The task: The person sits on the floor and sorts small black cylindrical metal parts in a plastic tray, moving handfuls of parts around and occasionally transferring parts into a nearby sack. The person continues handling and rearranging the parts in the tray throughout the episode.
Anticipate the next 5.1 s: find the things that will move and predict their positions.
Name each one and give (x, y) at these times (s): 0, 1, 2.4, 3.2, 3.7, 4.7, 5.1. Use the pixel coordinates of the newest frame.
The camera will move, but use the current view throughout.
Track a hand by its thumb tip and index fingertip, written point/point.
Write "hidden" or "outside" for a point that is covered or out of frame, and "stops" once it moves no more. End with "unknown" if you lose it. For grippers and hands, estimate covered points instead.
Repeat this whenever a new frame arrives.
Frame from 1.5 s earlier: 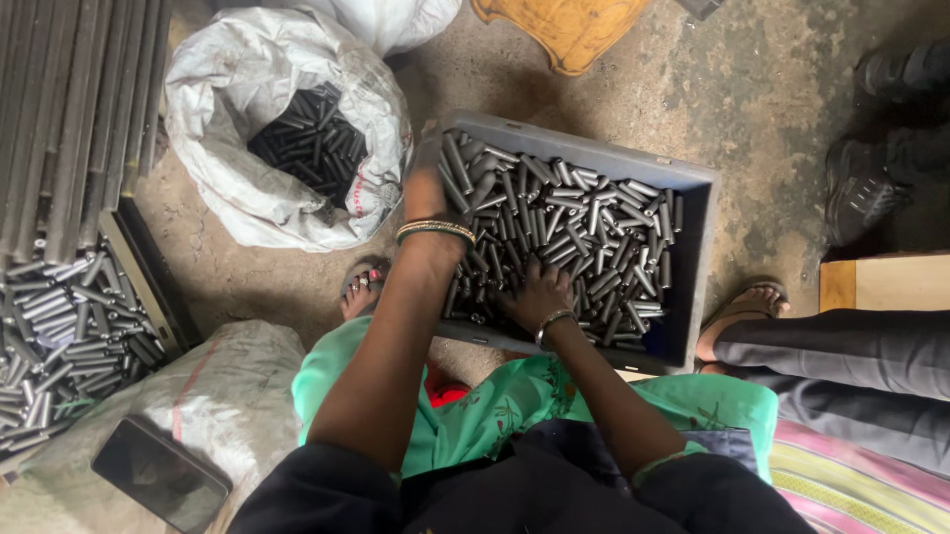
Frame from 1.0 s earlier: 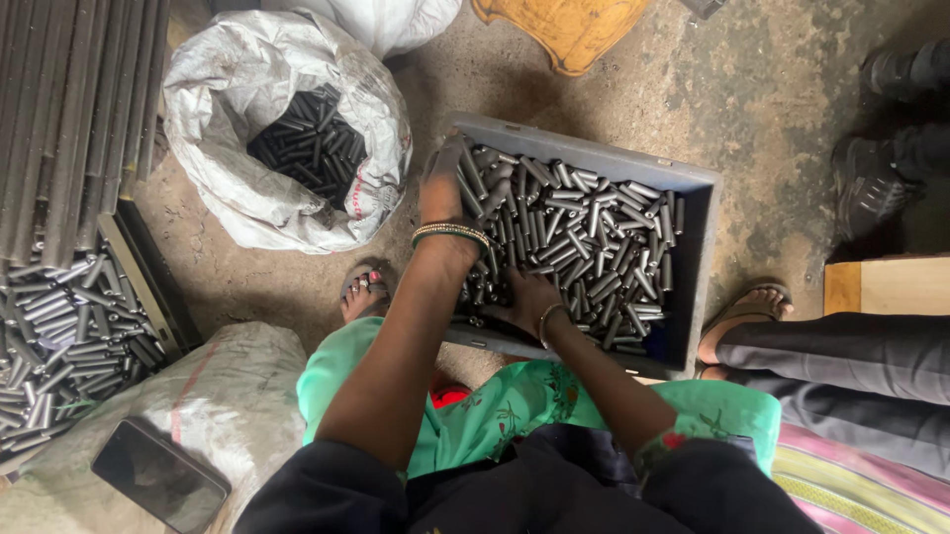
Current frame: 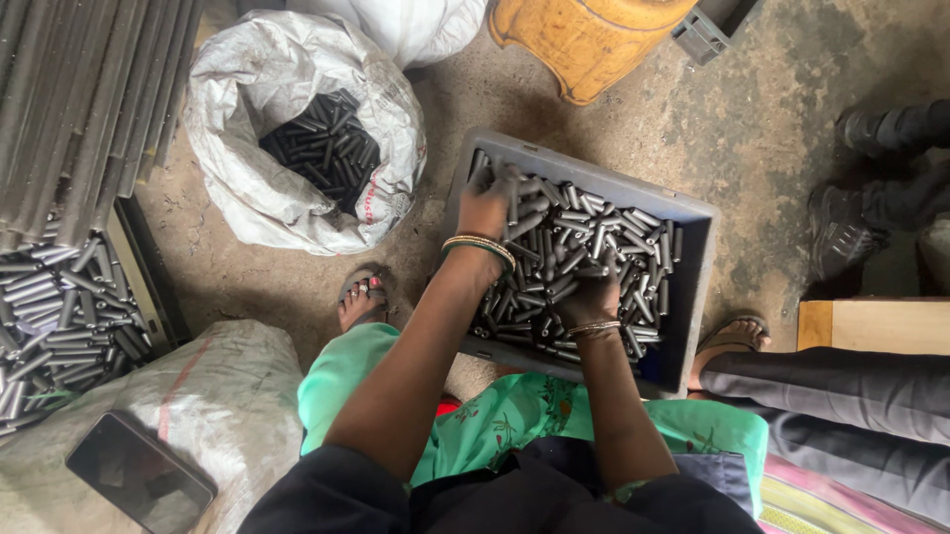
handful of metal cylinders: (505, 193) (433, 126) (487, 176) (515, 184) (505, 178) (419, 146) (416, 151)
handful of metal cylinders: (580, 276) (484, 134) hidden hidden hidden hidden hidden
left hand: (520, 174)/(514, 171) (441, 118)/(433, 104) (503, 175)/(497, 171) (531, 182)/(531, 179) (519, 176)/(519, 173) (427, 140)/(425, 138) (427, 140)/(421, 131)
right hand: (614, 246)/(574, 240) (492, 121)/(460, 121) (508, 262)/(543, 231) (651, 258)/(598, 240) (654, 258)/(605, 244) (543, 130)/(486, 140) (523, 207)/(528, 195)

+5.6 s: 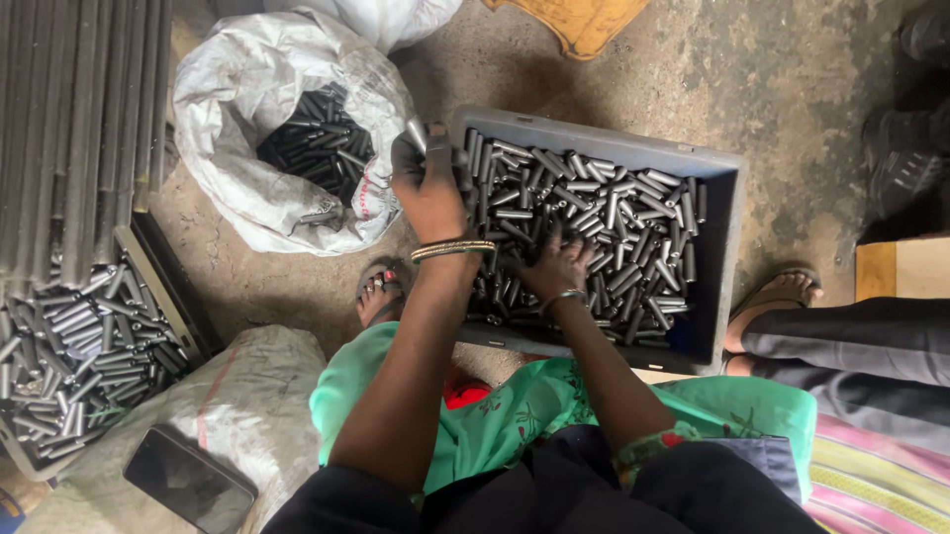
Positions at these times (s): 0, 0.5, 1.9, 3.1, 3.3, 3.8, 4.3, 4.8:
handful of metal cylinders: (426, 145) (462, 145) hidden hidden hidden hidden hidden hidden
handful of metal cylinders: hidden hidden hidden hidden hidden (615, 279) (663, 263) (662, 257)
left hand: (438, 131)/(438, 138) (478, 132)/(477, 138) (576, 191)/(558, 133) (539, 304)/(529, 236) (536, 309)/(528, 240) (545, 262)/(527, 238) (563, 246)/(548, 228) (576, 247)/(560, 233)
right hand: (501, 260)/(558, 220) (506, 295)/(518, 252) (530, 157)/(475, 162) (573, 290)/(625, 267) (561, 307)/(597, 270) (591, 285)/(601, 271) (704, 236)/(675, 230) (732, 233)/(674, 221)

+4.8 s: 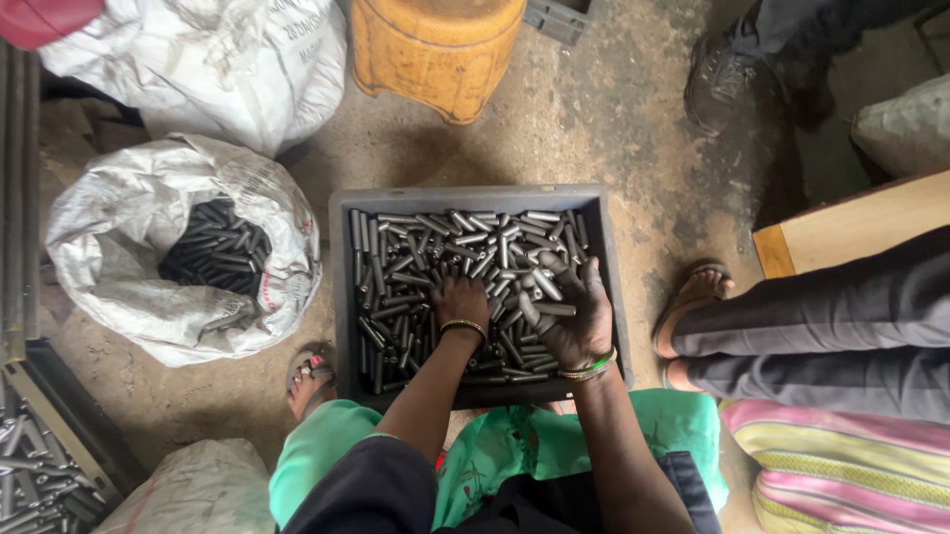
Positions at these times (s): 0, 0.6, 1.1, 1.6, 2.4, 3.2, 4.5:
handful of metal cylinders: (543, 294) (451, 263) hidden hidden hidden hidden hidden
small metal cylinder: hidden hidden hidden hidden (370, 282) (328, 284) (329, 299)
left hand: (490, 296)/(474, 286) (336, 245)/(335, 247) (241, 252)/(252, 239) (427, 264)/(412, 263) (342, 255)/(393, 238) (293, 280)/(350, 242) (180, 308)/(344, 215)
right hand: (597, 258)/(544, 258) (473, 221)/(434, 231) (439, 269)/(441, 256) (509, 302)/(536, 285) (474, 322)/(492, 292) (489, 328)/(499, 298) (394, 356)/(402, 323)

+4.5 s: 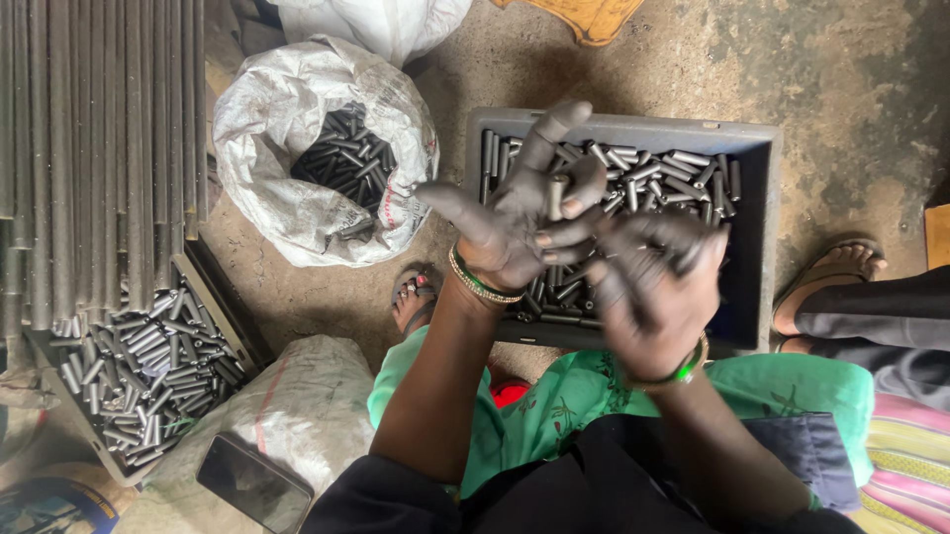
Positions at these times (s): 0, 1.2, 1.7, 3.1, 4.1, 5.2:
left hand: (418, 189)/(583, 110) (467, 171)/(638, 141) (470, 171)/(638, 139) (579, 240)/(573, 224) (643, 187)/(631, 181) (554, 139)/(541, 118)
right hand: (589, 269)/(609, 237) (514, 274)/(507, 218) (516, 270)/(505, 218) (586, 232)/(633, 201) (712, 189)/(661, 190) (656, 179)/(712, 148)

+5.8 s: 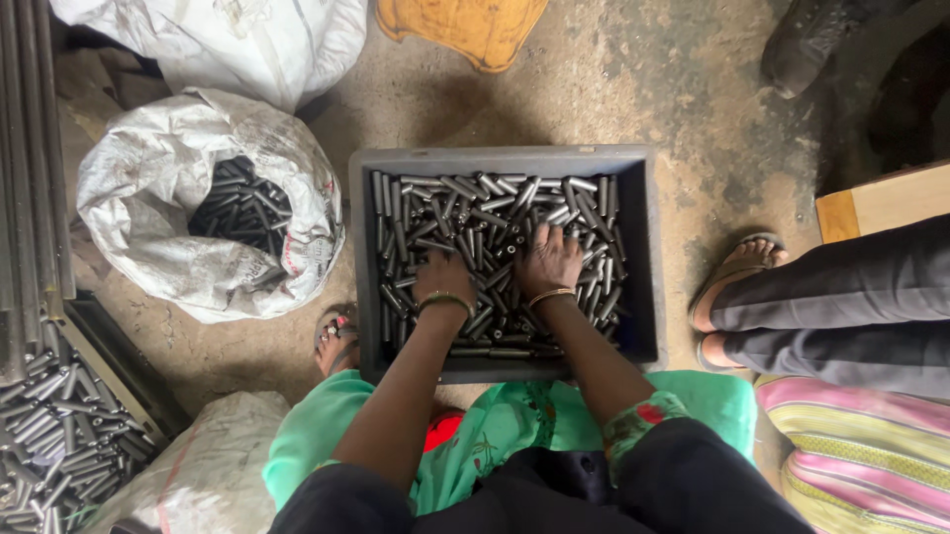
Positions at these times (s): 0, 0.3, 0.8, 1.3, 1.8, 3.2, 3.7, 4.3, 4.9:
handful of metal cylinders: hidden (526, 249) (547, 262) (383, 209) hidden hidden hidden hidden hidden
handful of metal cylinders: hidden hidden hidden hidden hidden (403, 205) (391, 205) (424, 193) hidden
left hand: (468, 283)/(454, 265) (455, 294)/(452, 270) (474, 294)/(470, 278) (483, 297)/(470, 278) (489, 262)/(465, 256) (394, 209)/(418, 200) (381, 212)/(402, 205) (418, 205)/(429, 198) (436, 192)/(415, 158)
right hand: (516, 247)/(547, 219) (514, 253)/(544, 234) (576, 252)/(552, 236) (387, 167)/(356, 177) (503, 204)/(508, 191) (533, 252)/(540, 235) (519, 265)/(538, 209) (550, 209)/(532, 213) (446, 197)/(419, 187)

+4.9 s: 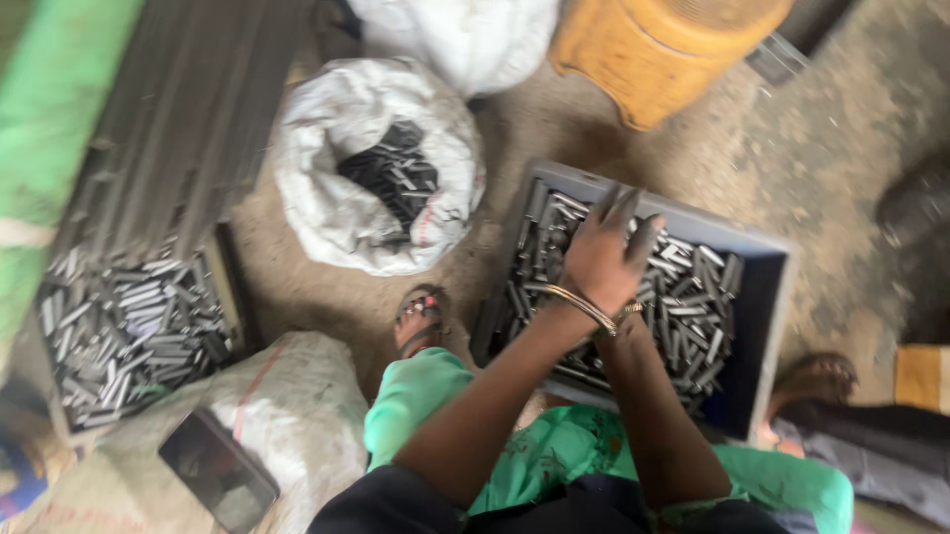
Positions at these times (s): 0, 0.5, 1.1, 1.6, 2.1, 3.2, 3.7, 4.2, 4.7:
handful of metal cylinders: hidden hidden hidden hidden (675, 301) (631, 316) hidden hidden hidden
handful of metal cylinders: hidden hidden hidden hidden hidden (637, 280) (503, 202) (550, 237) (562, 242)
left hand: (660, 218)/(639, 182) (573, 166)/(529, 136) (583, 321)/(586, 250) (558, 296)/(569, 259) (568, 297)/(577, 282) (665, 278)/(647, 275) (481, 160)/(512, 172) (536, 189)/(562, 194) (557, 197)/(574, 198)
right hand: (620, 225)/(592, 208) (593, 224)/(585, 211) (574, 320)/(640, 289) (584, 342)/(614, 301) (655, 296)/(670, 288) (636, 283)/(618, 276) (579, 187)/(574, 174) (596, 342)/(636, 278) (606, 335)/(628, 284)

